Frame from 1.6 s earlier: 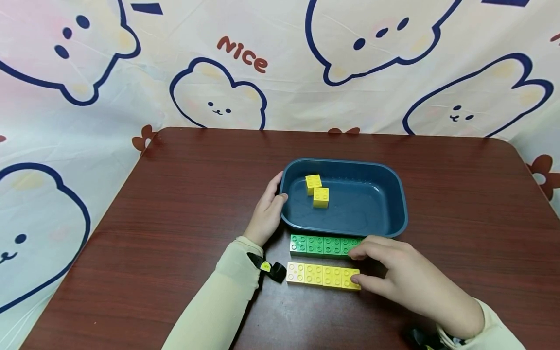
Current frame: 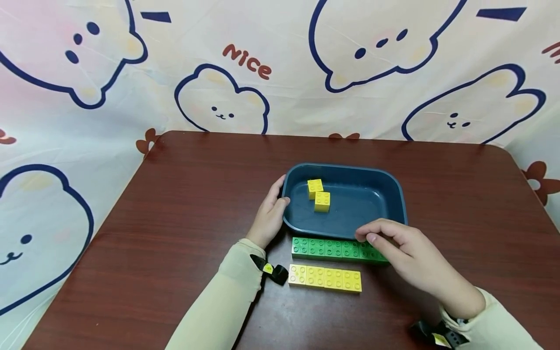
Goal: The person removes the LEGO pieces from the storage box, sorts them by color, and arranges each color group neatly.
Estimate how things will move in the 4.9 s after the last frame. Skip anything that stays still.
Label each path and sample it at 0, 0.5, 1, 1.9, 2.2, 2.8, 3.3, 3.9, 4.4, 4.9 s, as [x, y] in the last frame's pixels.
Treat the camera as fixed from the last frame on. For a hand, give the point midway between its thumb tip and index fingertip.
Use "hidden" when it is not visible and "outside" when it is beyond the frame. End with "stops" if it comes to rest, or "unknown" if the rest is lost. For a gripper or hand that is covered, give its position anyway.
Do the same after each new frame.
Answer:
right hand: [356, 234] [346, 222] [344, 207] [338, 201] [335, 205] [330, 205] [327, 204] [323, 204] stops

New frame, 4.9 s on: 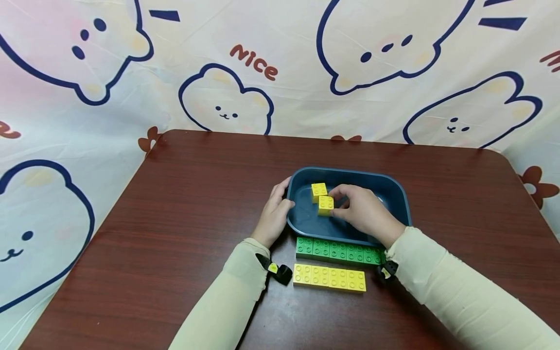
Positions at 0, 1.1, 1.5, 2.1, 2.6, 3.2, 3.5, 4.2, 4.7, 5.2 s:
yellow square LEGO brick: [326, 205] [339, 210] [342, 209] [342, 208] [339, 206] [344, 204] [351, 203] [372, 236] [388, 269] [382, 279]
right hand: [323, 205] [338, 209] [341, 208] [341, 206] [338, 204] [344, 202] [350, 203] [374, 238] [387, 273] [381, 285]

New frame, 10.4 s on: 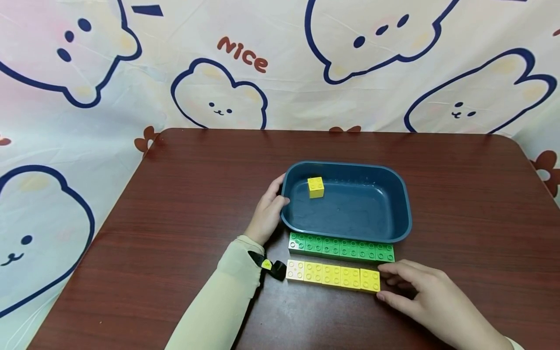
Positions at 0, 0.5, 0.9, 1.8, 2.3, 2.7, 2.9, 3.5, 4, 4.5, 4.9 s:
right hand: [371, 286] [369, 287] [370, 286] [361, 255] [351, 235] [344, 223] [341, 217] [329, 203] [320, 193] [315, 191] [311, 188]

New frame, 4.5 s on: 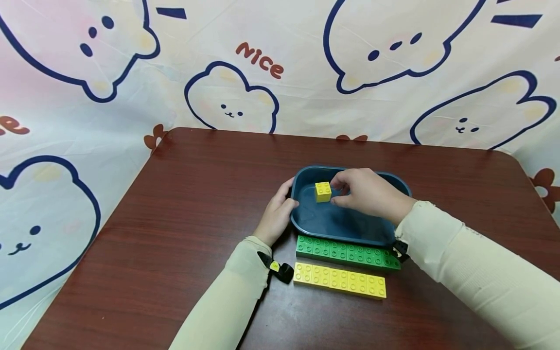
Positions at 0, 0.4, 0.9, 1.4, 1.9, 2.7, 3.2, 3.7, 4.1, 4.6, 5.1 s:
yellow square LEGO brick: [323, 192] [323, 192] [323, 192] [324, 196] [323, 201] [330, 198] [342, 202] [351, 212] [357, 224] [365, 240] [381, 256]
right hand: [325, 195] [321, 192] [321, 195] [320, 197] [320, 201] [328, 198] [342, 204] [352, 213] [358, 225] [365, 241] [382, 260]

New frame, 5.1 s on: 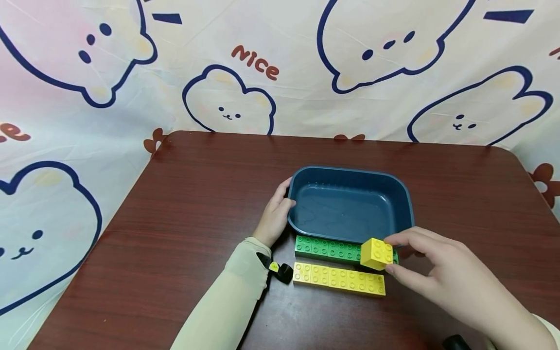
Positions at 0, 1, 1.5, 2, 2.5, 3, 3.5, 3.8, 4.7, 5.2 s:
yellow square LEGO brick: [377, 254] [406, 283] [398, 287] stops
right hand: [378, 258] [407, 287] [395, 292] [391, 290] stops

